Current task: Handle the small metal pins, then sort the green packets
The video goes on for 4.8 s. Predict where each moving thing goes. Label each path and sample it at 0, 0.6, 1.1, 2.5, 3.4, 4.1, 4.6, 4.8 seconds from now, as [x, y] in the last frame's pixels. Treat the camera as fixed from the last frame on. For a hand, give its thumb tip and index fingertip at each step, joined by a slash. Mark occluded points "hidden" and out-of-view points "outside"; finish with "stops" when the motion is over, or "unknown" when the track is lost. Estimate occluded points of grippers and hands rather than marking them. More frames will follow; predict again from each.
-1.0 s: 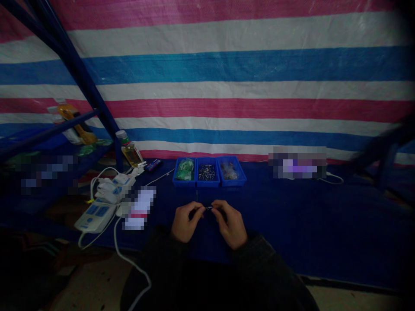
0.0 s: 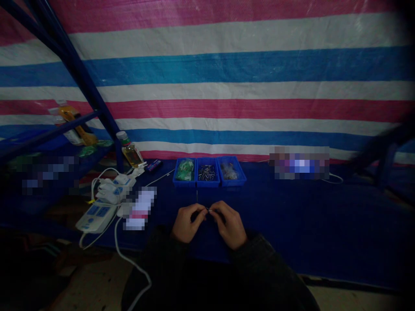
left hand: [206, 211]/[209, 217] [207, 212]/[209, 217] [207, 210]/[208, 217] [195, 202]/[198, 204] [204, 209]/[207, 211] [206, 212]/[207, 215] stops

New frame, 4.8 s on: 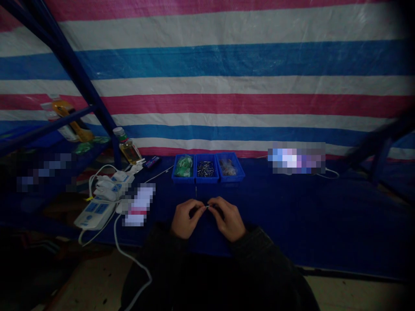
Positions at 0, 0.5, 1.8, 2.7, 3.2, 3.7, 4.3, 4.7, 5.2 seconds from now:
small metal pin: [207, 206] [208, 206] [208, 205] [208, 173] hidden hidden hidden hidden hidden
small metal pin: [196, 191] [196, 191] [196, 191] [196, 191] [196, 189] [198, 194] [205, 205] stops
left hand: [205, 207]/[206, 211] [206, 208]/[207, 212] [205, 206]/[206, 211] [191, 197]/[193, 199] [194, 197]/[196, 200] [193, 198]/[194, 192] [204, 205]/[206, 210] stops
right hand: [211, 207]/[207, 205] [211, 206]/[208, 209] [213, 204]/[210, 207] [210, 172]/[207, 167] [200, 190]/[195, 189] [204, 193]/[199, 194] [210, 205]/[205, 207] [209, 204]/[205, 207] [209, 204]/[208, 210]

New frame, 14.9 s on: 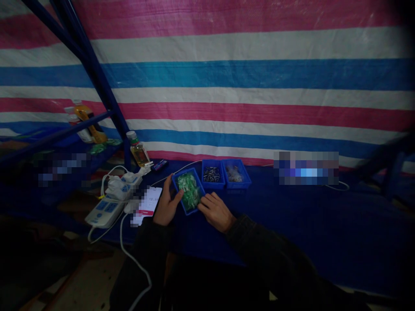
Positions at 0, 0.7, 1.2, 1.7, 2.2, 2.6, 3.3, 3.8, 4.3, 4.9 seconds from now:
blue plastic bin: [189, 190] [202, 190] [192, 186] [186, 180] [188, 176] [189, 175] [192, 173] stops
bunch of small green packets: [189, 190] [208, 212] [206, 209] [200, 210] [209, 217] [208, 217] [207, 214] [208, 211] stops
left hand: [182, 189]/[174, 174] [201, 206]/[201, 194] [191, 200]/[188, 190] [183, 183]/[174, 167] unknown
right hand: [201, 207]/[200, 211] [203, 231]/[216, 190] [200, 231]/[204, 192] [198, 232]/[195, 205] [209, 239]/[205, 212] [209, 239]/[205, 212] [204, 231]/[205, 208] [204, 225]/[208, 204] [204, 225]/[208, 203] [206, 217]/[211, 196]

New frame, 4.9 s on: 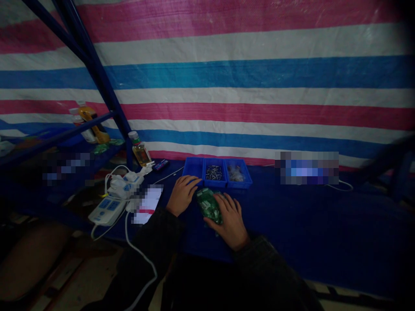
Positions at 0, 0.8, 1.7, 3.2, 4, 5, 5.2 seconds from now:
left hand: [198, 187]/[204, 180] [212, 216]/[214, 209] [212, 216]/[214, 207] [209, 211]/[213, 211] stops
right hand: [207, 216]/[212, 195] [226, 231]/[230, 226] [223, 216]/[227, 221] [225, 213]/[222, 213] [230, 214]/[222, 207] [227, 215]/[222, 210] [226, 214]/[223, 214]

